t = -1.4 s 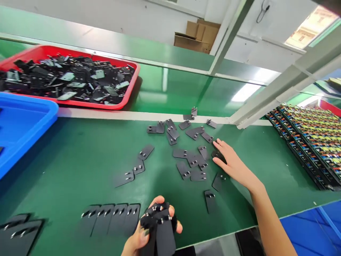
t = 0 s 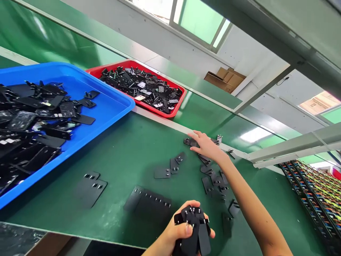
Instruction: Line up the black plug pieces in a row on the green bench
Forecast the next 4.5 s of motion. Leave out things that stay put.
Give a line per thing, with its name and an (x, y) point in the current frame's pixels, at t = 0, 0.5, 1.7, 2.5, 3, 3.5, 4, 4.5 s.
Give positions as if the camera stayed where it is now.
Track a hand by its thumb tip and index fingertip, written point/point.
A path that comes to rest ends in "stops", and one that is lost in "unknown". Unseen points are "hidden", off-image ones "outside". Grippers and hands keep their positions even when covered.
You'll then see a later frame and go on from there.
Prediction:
bunch of black plug pieces: (192, 230) (187, 236) (170, 242) (161, 246) (146, 242) (151, 251) (157, 242) (157, 240)
black plug piece: (188, 142) (187, 145) (170, 228) (159, 223) (142, 220) (144, 231) (148, 228) (148, 228)
black plug piece: (180, 158) (180, 158) (180, 158) (180, 162) (180, 165) (190, 200) (181, 205) (175, 200)
left hand: (191, 228)/(198, 206) (188, 221)/(192, 200) (167, 220)/(172, 204) (153, 216)/(160, 205) (140, 217)/(145, 204) (144, 221)/(150, 209) (148, 211)/(156, 204) (147, 212)/(155, 201)
right hand: (192, 147)/(189, 136) (187, 151)/(183, 146) (170, 241)/(170, 208) (180, 173)/(167, 171) (180, 168)/(180, 168) (199, 213)/(196, 212) (186, 208)/(178, 196) (180, 210)/(172, 196)

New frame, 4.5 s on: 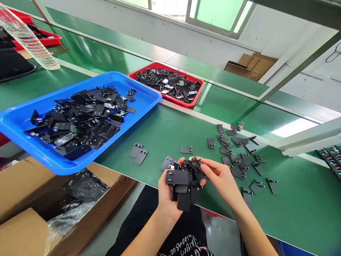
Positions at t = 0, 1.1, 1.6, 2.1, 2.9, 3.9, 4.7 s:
black plug piece: (186, 149) (186, 149) (186, 149) (186, 149) (186, 149) (186, 149) (195, 170)
black plug piece: (141, 156) (141, 156) (141, 156) (141, 156) (144, 152) (153, 161) hidden
black plug piece: (247, 197) (247, 197) (247, 197) (247, 197) (245, 188) (186, 169) hidden

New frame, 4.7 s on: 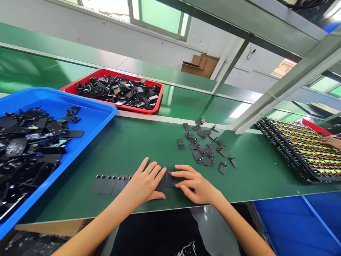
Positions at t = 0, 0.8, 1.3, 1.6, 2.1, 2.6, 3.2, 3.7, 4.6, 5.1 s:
black plug piece: (223, 168) (223, 168) (223, 168) (223, 168) (223, 168) (223, 168) (223, 168) (223, 168) (203, 178) hidden
black plug piece: (233, 162) (233, 162) (233, 162) (233, 162) (233, 162) (233, 162) (233, 162) (233, 162) (226, 165) (211, 172)
black plug piece: (208, 161) (208, 180) (204, 183) (188, 183) (186, 181) hidden hidden hidden hidden hidden
black plug piece: (198, 156) (201, 153) (192, 182) (181, 181) (179, 181) hidden hidden hidden hidden hidden
black plug piece: hidden hidden (197, 162) (197, 162) (197, 162) (200, 177) hidden hidden hidden hidden
black plug piece: hidden hidden (205, 154) (205, 154) (205, 154) (205, 154) (205, 183) (200, 177) hidden hidden
left hand: (164, 196)/(165, 169) (195, 159)/(199, 156) (195, 204)/(196, 186) (189, 197)/(184, 181) (174, 195)/(174, 170) (191, 194)/(189, 167) (200, 194)/(198, 169) (201, 191)/(200, 172) (208, 187)/(205, 166) (216, 185)/(212, 165)
right hand: (183, 185)/(176, 189) (218, 197)/(208, 189) (212, 205)/(203, 197) (198, 200)/(188, 195) (202, 180)/(195, 170) (211, 181)/(203, 178) (211, 193)/(203, 192) (215, 191)/(206, 191) (230, 179)/(226, 170) (216, 160)/(212, 152)

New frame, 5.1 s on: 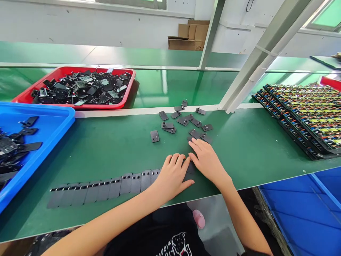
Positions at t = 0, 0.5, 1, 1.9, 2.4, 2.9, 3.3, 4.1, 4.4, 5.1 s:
black plug piece: (155, 136) (155, 136) (155, 136) (155, 136) (155, 136) (155, 136) (155, 136) (161, 136) (196, 141) (236, 162)
black plug piece: (191, 140) (218, 162) (209, 170) (206, 164) hidden hidden hidden hidden hidden hidden
black plug piece: (194, 134) (194, 134) (194, 134) (196, 133) (220, 144) (211, 162) hidden hidden hidden hidden
black plug piece: (207, 127) (207, 127) (207, 127) (207, 127) (207, 127) (219, 140) (219, 164) (218, 163) (218, 163) hidden
black plug piece: hidden hidden hidden hidden (197, 122) (197, 122) (197, 122) (225, 138) (241, 156) (246, 158)
left hand: (194, 181)/(189, 160) (201, 175)/(199, 159) (192, 179)/(186, 165) (194, 133)/(196, 129) (215, 148)/(219, 149) (206, 157)/(209, 155) (208, 163)/(207, 163) (159, 140)/(162, 138) (194, 147)/(196, 144) (231, 164)/(240, 166)
right hand: (193, 153)/(190, 144) (219, 165)/(214, 159) (210, 171)/(208, 161) (211, 180)/(208, 168) (229, 142)/(225, 138) (223, 147)/(217, 135) (228, 167)/(225, 151) (229, 141)/(220, 138) (247, 163)/(237, 156) (245, 163)/(243, 162)

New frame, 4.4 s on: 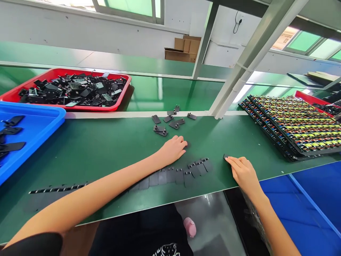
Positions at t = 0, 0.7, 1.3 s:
black plug piece: (186, 144) (222, 163) hidden
black plug piece: (226, 158) (231, 160) (224, 168)
left hand: (184, 150)/(186, 147) (217, 165)/(226, 168) (193, 180)/(192, 157)
right hand: (233, 164)/(223, 158) (230, 164)/(229, 164) (219, 172)/(219, 162)

